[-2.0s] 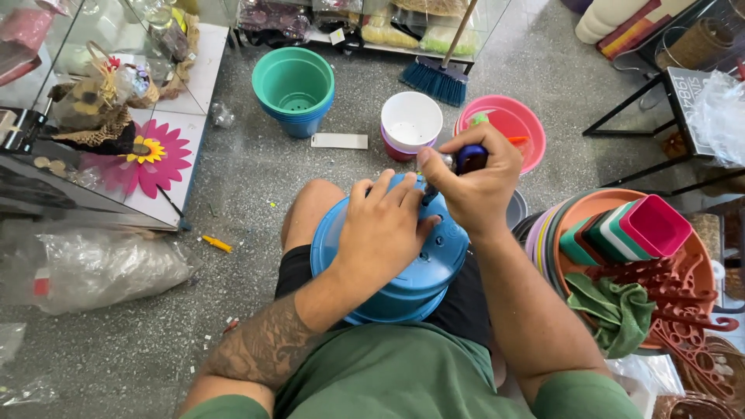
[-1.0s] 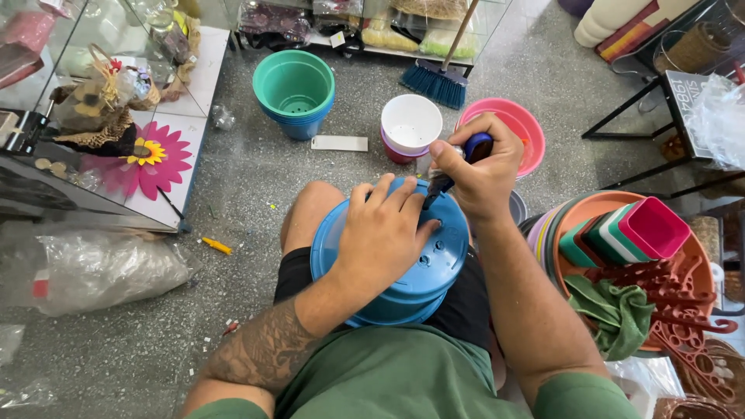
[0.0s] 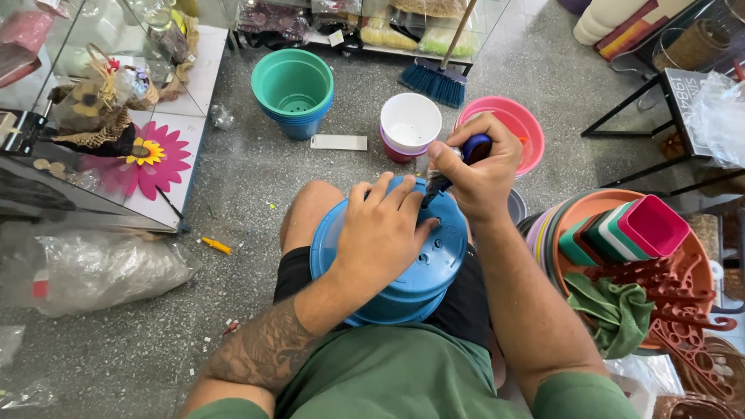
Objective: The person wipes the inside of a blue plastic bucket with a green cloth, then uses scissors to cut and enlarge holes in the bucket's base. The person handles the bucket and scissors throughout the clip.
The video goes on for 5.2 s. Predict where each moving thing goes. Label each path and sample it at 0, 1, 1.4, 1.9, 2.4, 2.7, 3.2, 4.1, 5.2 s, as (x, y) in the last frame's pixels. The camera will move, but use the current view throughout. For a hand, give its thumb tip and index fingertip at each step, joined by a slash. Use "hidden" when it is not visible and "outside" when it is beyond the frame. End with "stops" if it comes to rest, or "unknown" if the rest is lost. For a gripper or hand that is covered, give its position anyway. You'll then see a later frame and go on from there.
blue plastic bucket: (389, 250) (388, 250) (388, 250) (389, 250) (386, 258) (392, 261) (395, 264) (391, 260) (392, 257)
blue-handled scissors: (448, 172) (448, 171) (446, 171) (447, 170) (441, 175) (443, 174) (442, 173) (439, 171) (433, 167)
left hand: (436, 220)/(419, 196) (435, 219)/(419, 195) (436, 219)/(419, 196) (437, 218)/(421, 199) (426, 216)/(422, 195) stops
right hand: (424, 144)/(449, 147) (423, 144)/(448, 146) (422, 144)/(447, 146) (419, 151)/(434, 159) (410, 157)/(443, 140) (412, 157)/(445, 141) (412, 154)/(444, 143) (414, 153)/(445, 139) (417, 157)/(428, 151)

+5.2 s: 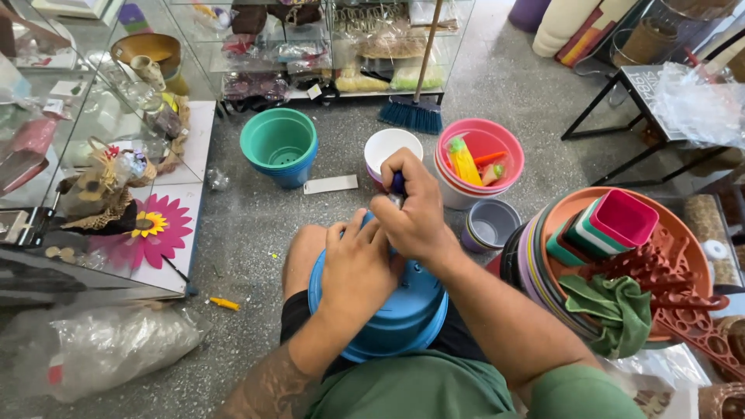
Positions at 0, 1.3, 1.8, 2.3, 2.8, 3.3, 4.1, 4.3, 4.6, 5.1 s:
blue-handled scissors: (396, 200) (397, 207) (400, 212) (397, 205) (398, 195) (455, 192) (415, 190) stops
right hand: (381, 194)/(388, 187) (409, 158)/(388, 178) (370, 233)/(398, 213) (391, 189)/(376, 179) (392, 159)/(390, 168) (499, 163)/(482, 160) (400, 189)/(400, 186) (406, 190)/(403, 187) stops

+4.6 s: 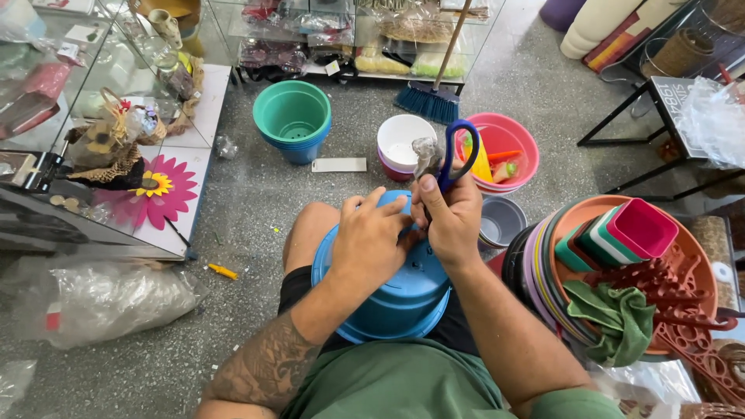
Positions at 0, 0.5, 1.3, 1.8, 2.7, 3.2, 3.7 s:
right hand: (429, 175)/(424, 171) (429, 173)/(424, 171) (429, 173)/(424, 173) (429, 174)/(424, 179) (432, 173)/(428, 178) (437, 174)/(432, 177) (434, 176)/(435, 187)

